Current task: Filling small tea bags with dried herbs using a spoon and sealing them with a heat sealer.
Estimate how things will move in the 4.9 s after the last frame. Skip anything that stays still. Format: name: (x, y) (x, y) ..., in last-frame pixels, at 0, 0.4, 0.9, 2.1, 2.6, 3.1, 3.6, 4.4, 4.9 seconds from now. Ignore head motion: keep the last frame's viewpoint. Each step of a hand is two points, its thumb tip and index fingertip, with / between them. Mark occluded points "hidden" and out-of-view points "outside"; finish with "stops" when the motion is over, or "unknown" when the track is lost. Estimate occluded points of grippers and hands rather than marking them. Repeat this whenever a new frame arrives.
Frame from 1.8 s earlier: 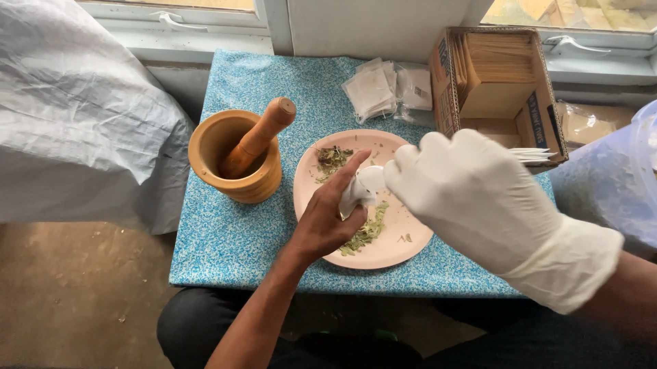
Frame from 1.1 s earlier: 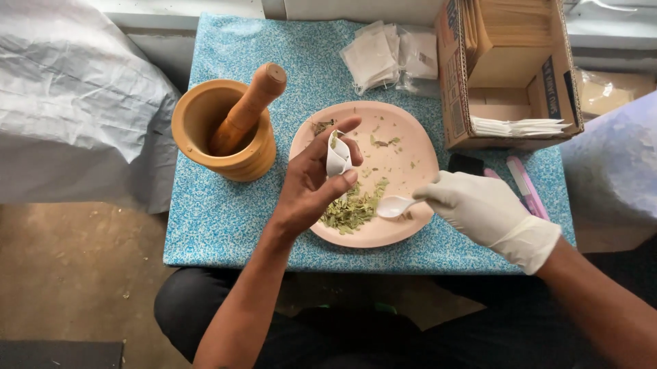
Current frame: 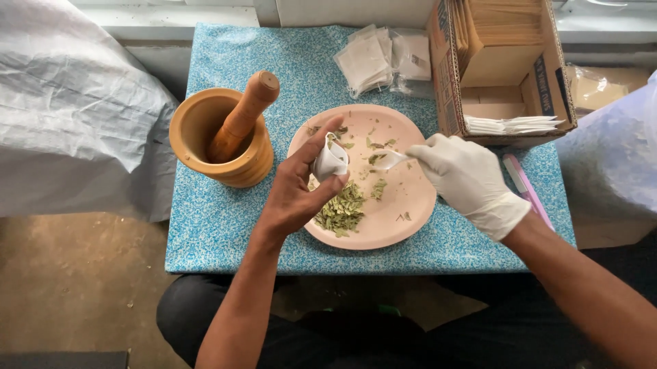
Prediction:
small white tea bag: (331, 160) (329, 161) (332, 163) (354, 180) (349, 173) (343, 170) (345, 173) (354, 188) (351, 186)
white plastic spoon: (395, 158) (366, 194) (378, 189) (395, 155) (372, 159) (399, 135) (389, 183) (386, 200) (386, 200)
left hand: (344, 178)/(337, 120) (342, 177)/(333, 119) (345, 180)/(342, 121) (363, 197)/(368, 132) (363, 188)/(363, 134) (355, 179)/(331, 115) (355, 189)/(341, 116) (355, 204)/(384, 156) (354, 203)/(377, 157)
right hand: (422, 156)/(414, 155) (390, 179)/(381, 184) (406, 186)/(388, 180) (426, 149)/(409, 143) (421, 133)/(418, 165) (468, 118)/(440, 126) (422, 185)/(412, 179) (383, 173)/(375, 151) (365, 161)/(368, 159)

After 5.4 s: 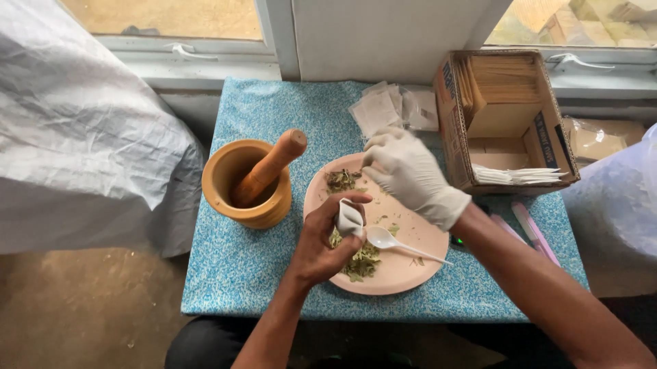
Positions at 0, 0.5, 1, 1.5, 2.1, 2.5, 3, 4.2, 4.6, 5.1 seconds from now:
small white tea bag: (350, 218) (352, 214) (385, 218) (393, 210) (349, 189) (353, 190) (352, 186) (351, 196) (350, 198) (350, 201)
white plastic spoon: (398, 244) (398, 244) (398, 244) (398, 244) (398, 244) (391, 238) (415, 183) (381, 199) (372, 177) (398, 179)
left hand: (362, 233)/(370, 199) (362, 220)/(364, 186) (403, 231)/(396, 190) (383, 220)/(398, 215) (340, 202)/(365, 189) (338, 201)/(365, 187) (332, 195)/(363, 194) (327, 197)/(364, 210) (330, 196)/(360, 215) (333, 200)/(366, 209)
right hand: (363, 168)/(367, 164) (373, 161)/(368, 157) (402, 217)/(399, 217) (420, 203)/(413, 200) (417, 238)/(421, 229) (409, 246)/(419, 243) (438, 186)/(443, 188) (396, 196)/(402, 197) (384, 167)/(387, 173) (416, 186)/(415, 183)

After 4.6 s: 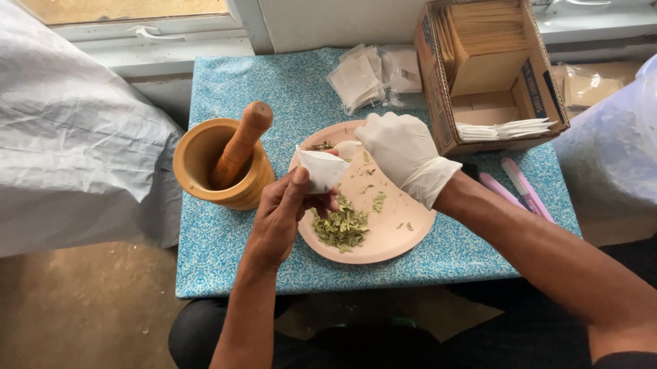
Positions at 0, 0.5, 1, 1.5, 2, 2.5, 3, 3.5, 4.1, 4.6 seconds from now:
small white tea bag: (321, 169) (321, 173) (312, 184) (321, 184) (315, 181) (320, 185) (337, 197) (340, 205) (342, 213) (341, 215)
white plastic spoon: (351, 147) (380, 146) (415, 181) (364, 174) (358, 191) (360, 204) (397, 175) (397, 173) (401, 179) (398, 180)
left hand: (299, 169)/(335, 186) (303, 172)/(340, 179) (297, 185)/(332, 190) (301, 185)/(331, 189) (295, 182)/(328, 184) (302, 184)/(331, 192) (325, 193)/(339, 206) (339, 202)/(342, 199) (345, 209)/(346, 205) (347, 211)/(347, 209)
right hand: (363, 135)/(367, 141) (399, 152)/(398, 148) (446, 183)/(436, 177) (392, 166)/(386, 166) (378, 174)/(374, 184) (382, 192)/(371, 196) (425, 169)/(410, 162) (431, 167)/(413, 161) (434, 172)/(417, 166) (428, 175)/(414, 169)

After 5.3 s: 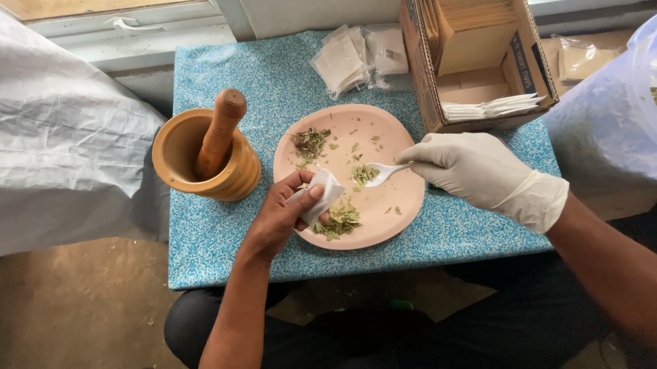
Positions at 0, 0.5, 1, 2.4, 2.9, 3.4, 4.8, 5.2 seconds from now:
white plastic spoon: (383, 171) (386, 174) (381, 179) (376, 203) (389, 208) (393, 208) (383, 165) (364, 183)
left hand: (322, 188)/(326, 184) (325, 191)/(328, 189) (325, 193)/(330, 191) (316, 192)/(321, 189) (316, 194)/(315, 194) (318, 194)/(318, 195) (311, 189)/(315, 185) (306, 189)/(310, 185)
right hand: (414, 163)/(399, 162) (417, 168)/(402, 164) (410, 167)/(408, 173) (406, 190)/(402, 198) (421, 194)/(414, 202) (428, 194)/(417, 203) (410, 164)/(399, 158) (393, 178)/(383, 176)

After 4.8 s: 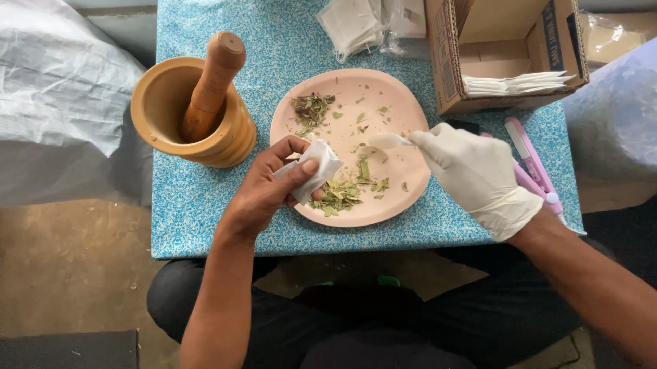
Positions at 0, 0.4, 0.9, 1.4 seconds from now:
white plastic spoon: (392, 140) (371, 159) (379, 197) (366, 158)
left hand: (315, 162)/(318, 157) (309, 161)/(313, 157) (309, 164)/(309, 163) (305, 167)/(306, 166)
right hand: (422, 141)/(410, 134) (403, 156)/(392, 153) (405, 194)/(399, 193) (399, 157)/(390, 152)

